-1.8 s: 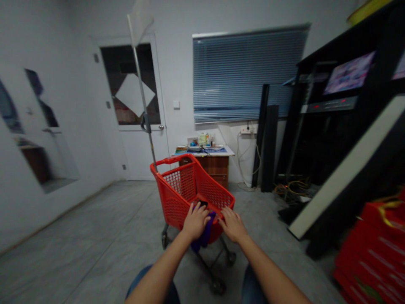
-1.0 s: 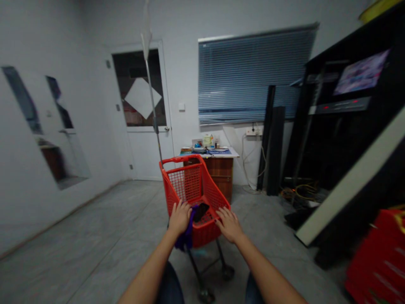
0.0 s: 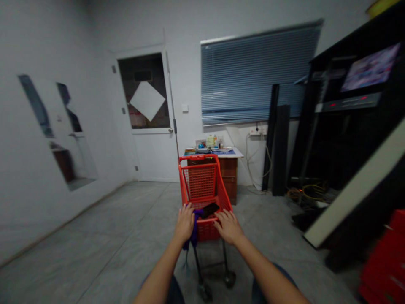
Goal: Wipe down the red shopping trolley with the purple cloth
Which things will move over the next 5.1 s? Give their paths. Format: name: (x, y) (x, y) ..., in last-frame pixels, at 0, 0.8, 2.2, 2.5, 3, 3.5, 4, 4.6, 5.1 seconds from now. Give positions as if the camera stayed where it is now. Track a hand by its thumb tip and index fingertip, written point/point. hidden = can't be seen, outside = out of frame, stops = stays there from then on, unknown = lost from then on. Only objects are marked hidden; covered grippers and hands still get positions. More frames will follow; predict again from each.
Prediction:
red shopping trolley: (202, 196) (207, 195) (209, 196) (209, 198) (213, 197) (218, 196) (218, 196) (216, 195) (221, 199)
purple cloth: (194, 231) (197, 225) (203, 232) (192, 236) (203, 239) (210, 240) (213, 239) (198, 237) (206, 235)
left hand: (193, 215)/(195, 209) (197, 213)/(197, 210) (203, 215)/(204, 212) (191, 215)/(192, 213) (204, 219)/(206, 219) (210, 219)/(210, 219) (212, 218)/(213, 221) (197, 216)/(199, 216) (200, 219)/(202, 218)
right hand: (215, 220)/(216, 213) (212, 219)/(212, 214) (219, 220)/(218, 215) (210, 228)/(211, 220) (216, 222)/(215, 213) (219, 223)/(219, 212) (219, 223)/(219, 212) (214, 210)/(215, 208) (206, 215)/(209, 208)

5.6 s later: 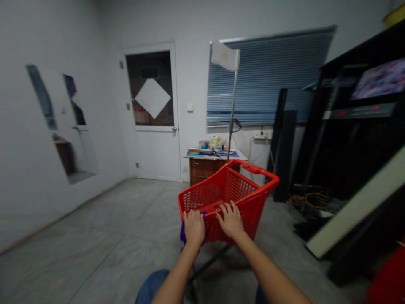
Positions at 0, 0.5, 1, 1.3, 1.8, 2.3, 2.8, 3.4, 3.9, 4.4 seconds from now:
red shopping trolley: (227, 201) (228, 203) (230, 204) (234, 207) (235, 209) (234, 209) (234, 211) (235, 212) (232, 209) (230, 210)
purple cloth: (185, 231) (198, 233) (198, 235) (212, 230) (207, 231) (203, 228) (211, 227) (224, 226) (230, 228) (223, 225)
left hand: (201, 214)/(201, 215) (196, 213)/(195, 216) (198, 212)/(197, 215) (211, 209)/(211, 211) (208, 208)/(207, 212) (203, 208)/(202, 209) (212, 206)/(210, 209) (224, 207)/(222, 208) (229, 207)/(227, 207) (224, 204)/(223, 204)
right hand: (217, 212)/(221, 205) (222, 209)/(225, 204) (222, 214)/(226, 204) (220, 217)/(225, 206) (224, 220)/(231, 206) (236, 212)/(242, 200) (239, 212)/(246, 199) (242, 214)/(247, 200) (238, 215)/(244, 200) (241, 212)/(250, 197)

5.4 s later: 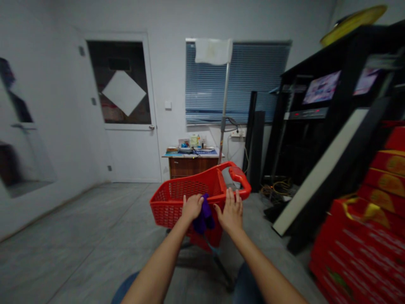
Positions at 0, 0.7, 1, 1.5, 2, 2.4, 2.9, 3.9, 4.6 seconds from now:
red shopping trolley: (200, 203) (194, 199) (192, 198) (191, 198) (191, 199) (193, 197) (197, 197) stops
purple cloth: (204, 216) (207, 211) (199, 212) (195, 214) (203, 214) (199, 215) (191, 208) (178, 207) (182, 202)
left hand: (204, 197)/(206, 196) (205, 194)/(207, 189) (197, 194)/(199, 189) (195, 193)/(198, 189) (203, 193)/(208, 190) (200, 192)/(204, 190) (192, 192)/(191, 189) (177, 191)/(176, 185) (182, 189)/(182, 183)
right hand: (216, 203)/(228, 188) (218, 201)/(227, 186) (222, 198)/(229, 183) (221, 195)/(224, 183) (219, 195)/(222, 182) (211, 197)/(220, 183) (208, 192)/(216, 179) (208, 195)/(211, 181) (209, 195)/(213, 182)

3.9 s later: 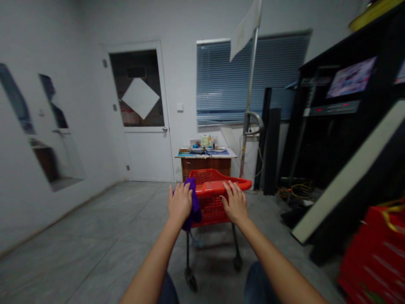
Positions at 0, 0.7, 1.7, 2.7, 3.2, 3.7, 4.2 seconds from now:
purple cloth: (193, 206) (197, 201) (200, 200) (214, 203) (209, 203) (207, 204) (215, 204)
left hand: (192, 190)/(191, 184) (197, 188)/(196, 183) (204, 185)/(206, 179) (216, 192)/(218, 184) (208, 194)/(211, 185) (206, 194)/(210, 185) (217, 195)/(218, 186)
right hand: (222, 195)/(225, 182) (223, 195)/(227, 183) (232, 197)/(236, 183) (219, 202)/(226, 185) (210, 204)/(216, 187) (212, 208)/(219, 189) unknown

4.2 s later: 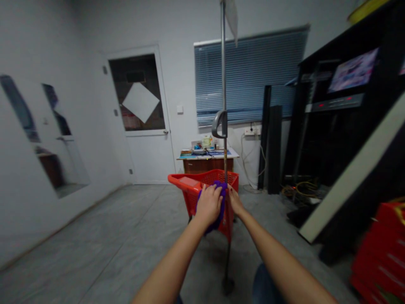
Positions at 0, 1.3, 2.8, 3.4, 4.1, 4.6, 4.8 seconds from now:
purple cloth: (219, 206) (177, 198) (198, 217) (194, 219) (187, 212) (201, 217) (189, 220)
left hand: (220, 196)/(221, 188) (189, 214)/(186, 197) (199, 201)/(196, 196) (196, 199)/(193, 197) (186, 203)/(186, 196) (201, 203)/(201, 200) (192, 200)/(192, 198)

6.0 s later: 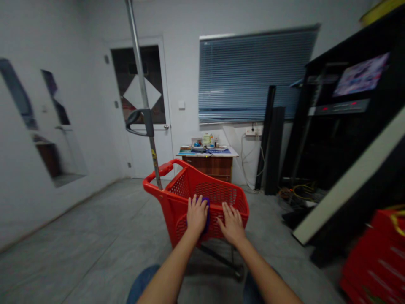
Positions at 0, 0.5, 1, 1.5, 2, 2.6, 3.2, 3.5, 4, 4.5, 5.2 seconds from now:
red shopping trolley: (200, 205) (197, 204) (196, 203) (195, 202) (195, 201) stops
purple cloth: (206, 215) (205, 210) (198, 210) (201, 213) (195, 212) (213, 224) (199, 227) (201, 231) (201, 238) (202, 236) (194, 240)
left hand: (206, 205)/(206, 201) (206, 206)/(206, 202) (200, 203)/(200, 200) (203, 204)/(203, 201) (198, 203)/(200, 199) (216, 212)/(216, 209) (204, 214)/(206, 212) (204, 218)/(207, 214) (208, 221)/(210, 219) (202, 219)/(204, 216) (196, 223)/(199, 219)
right hand: (218, 217)/(223, 203) (221, 220)/(224, 206) (217, 221)/(221, 206) (222, 225)/(228, 209) (224, 225)/(228, 209) (227, 219)/(225, 210) (223, 219)/(221, 210) (223, 217)/(222, 209) (221, 219)/(222, 210) (220, 220)/(221, 212) (212, 220)/(212, 211)

